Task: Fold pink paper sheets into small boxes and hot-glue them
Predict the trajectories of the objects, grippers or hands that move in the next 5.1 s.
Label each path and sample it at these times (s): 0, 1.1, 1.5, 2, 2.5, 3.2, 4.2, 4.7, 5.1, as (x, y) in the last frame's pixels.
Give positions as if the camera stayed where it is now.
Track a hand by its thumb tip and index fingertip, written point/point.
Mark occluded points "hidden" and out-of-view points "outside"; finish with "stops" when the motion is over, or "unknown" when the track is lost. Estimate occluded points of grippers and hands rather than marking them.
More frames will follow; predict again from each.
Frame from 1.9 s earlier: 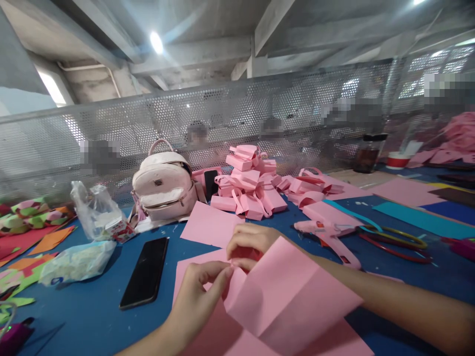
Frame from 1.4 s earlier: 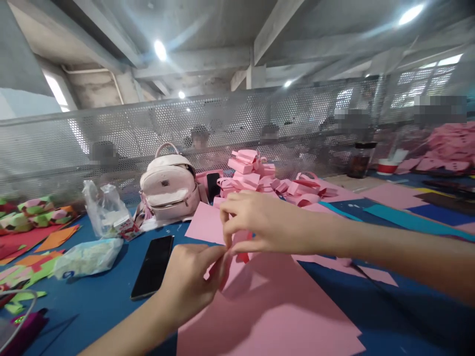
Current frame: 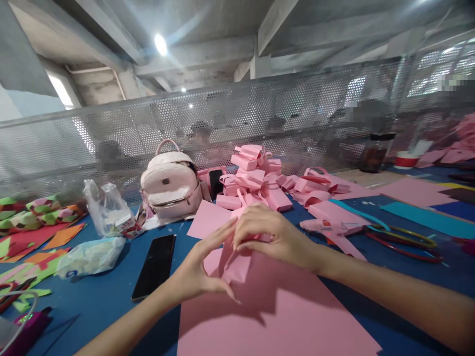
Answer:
creased pink paper sheet: (234, 257) (235, 265) (237, 274) (241, 263) (241, 238) (240, 241) (243, 251) stops
left hand: (237, 297)/(236, 228) (232, 281)/(242, 256) (236, 312)/(243, 281) (246, 313)/(248, 254) (232, 248)/(218, 215) (239, 266)/(230, 224) (249, 291)/(252, 258) (235, 256)/(239, 239) (237, 256)/(239, 238)
right hand: (235, 244)/(237, 248) (274, 269)/(265, 278) (267, 270)/(267, 278) (274, 251)/(265, 257) (273, 234)/(263, 239) (269, 237)/(262, 242) (264, 263)/(254, 267) (258, 251)/(255, 259) (253, 247)/(256, 256)

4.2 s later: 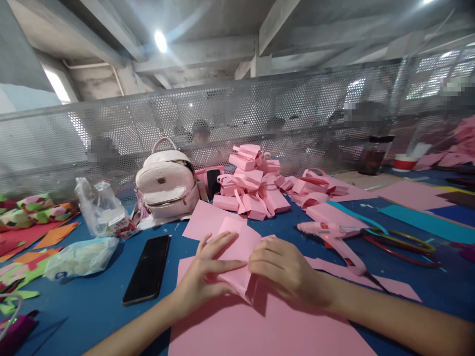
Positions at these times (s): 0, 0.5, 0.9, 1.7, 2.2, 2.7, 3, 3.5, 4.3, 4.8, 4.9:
creased pink paper sheet: (237, 255) (235, 256) (236, 255) (209, 240) (219, 221) (229, 234) (237, 245) (231, 245) (229, 249) stops
left hand: (243, 298)/(247, 263) (229, 260)/(234, 242) (231, 261)/(234, 241) (248, 277)/(240, 233) (229, 261)/(234, 242) (223, 255)/(234, 260) (220, 260)/(234, 270) (223, 271)/(233, 272) (225, 274)/(232, 276) (232, 274)/(233, 278) (235, 279)/(235, 283)
right hand: (259, 268)/(249, 273) (253, 256)/(250, 264) (248, 251)/(251, 261) (235, 223)/(239, 227) (235, 231)/(241, 234) (240, 253)/(242, 262) (256, 252)/(263, 257) (256, 269)/(246, 248) (251, 285)/(239, 244) (252, 278)/(243, 241) (250, 277)/(244, 239)

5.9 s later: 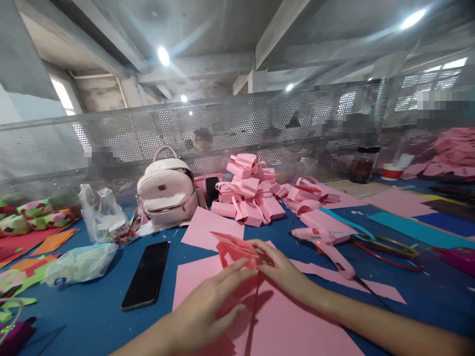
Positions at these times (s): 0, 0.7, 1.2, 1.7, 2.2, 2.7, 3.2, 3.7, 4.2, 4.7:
creased pink paper sheet: (237, 262) (234, 259) (235, 275) (237, 281) (234, 275) (227, 265) (241, 299) (233, 282) (235, 244) (226, 241)
left hand: (243, 306)/(259, 272) (210, 266)/(210, 271) (245, 353)/(251, 283) (248, 355)/(246, 290) (225, 317)/(239, 274) (212, 254)/(218, 233) (236, 291)/(233, 282) (226, 253)/(225, 246) (243, 296)/(243, 257) (239, 282)/(247, 265)
right hand: (248, 258)/(242, 248) (251, 256)/(238, 249) (249, 266)/(234, 245) (249, 253)/(238, 243) (251, 254)/(251, 260) (253, 254)/(242, 240) (256, 283)/(253, 283) (247, 273)/(241, 269) (244, 249)/(241, 266) (238, 262)/(230, 262)

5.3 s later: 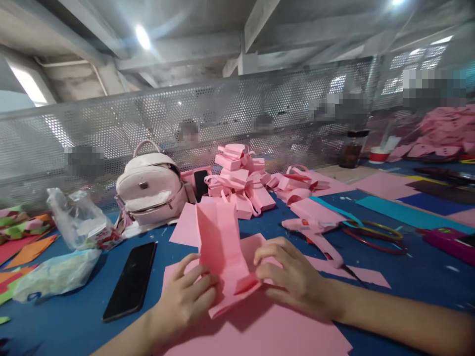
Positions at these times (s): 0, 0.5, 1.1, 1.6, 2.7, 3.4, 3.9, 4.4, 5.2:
creased pink paper sheet: (224, 257) (226, 272) (223, 262) (220, 254) (221, 256) (215, 257) (211, 254) (212, 254) (221, 256)
left hand: (218, 287)/(219, 293) (214, 295)/(220, 297) (208, 288)/(212, 293) (210, 287)/(219, 283) (211, 302)/(231, 284) (214, 308)/(228, 303) (209, 298)/(221, 295) (206, 296)/(219, 293) (223, 308)/(228, 309)
right hand: (260, 278)/(258, 280) (246, 283)/(248, 291) (248, 271)/(245, 284) (247, 263)/(225, 249) (247, 284)/(246, 280) (243, 312)/(233, 301) (244, 306)/(235, 302) (241, 284)/(249, 268) (242, 290)/(242, 291)

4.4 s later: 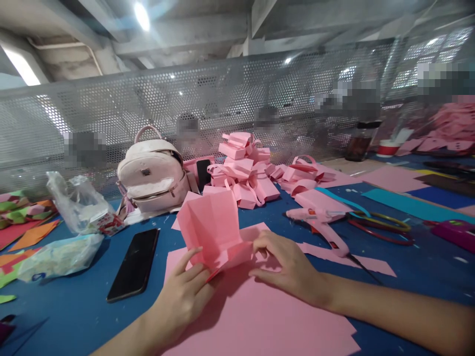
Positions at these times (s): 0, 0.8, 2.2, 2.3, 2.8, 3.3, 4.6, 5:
creased pink paper sheet: (218, 239) (227, 242) stops
left hand: (212, 280)/(225, 278) (230, 292)/(235, 293) (220, 256)/(224, 250) (221, 255)/(227, 251) (230, 260)/(232, 261) (228, 257)/(230, 268) (217, 253)/(224, 250) (216, 249)/(222, 248)
right hand: (248, 269)/(255, 255) (249, 275)/(248, 276) (250, 252)/(246, 250) (250, 250)/(247, 250) (234, 262)/(239, 261) (232, 261)/(239, 263) (240, 257)/(241, 241) (245, 247)/(239, 244)

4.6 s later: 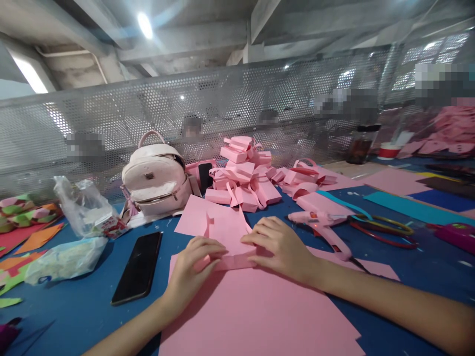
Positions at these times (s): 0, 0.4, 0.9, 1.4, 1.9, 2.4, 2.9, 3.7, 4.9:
left hand: (220, 256)/(227, 253) (219, 252)/(225, 251) (219, 255)/(223, 247) (219, 258)/(225, 254) (219, 257)/(222, 254) (233, 258)/(231, 264) (227, 257)/(229, 265) (229, 266)/(229, 269) (223, 295)/(236, 280)
right hand: (243, 260)/(243, 244) (248, 251)/(241, 247) (246, 252)/(238, 243) (243, 253)/(242, 249) (244, 254)/(245, 257) (238, 261)/(241, 261) (240, 255)/(240, 258) (241, 260)/(241, 262) (245, 283)/(238, 280)

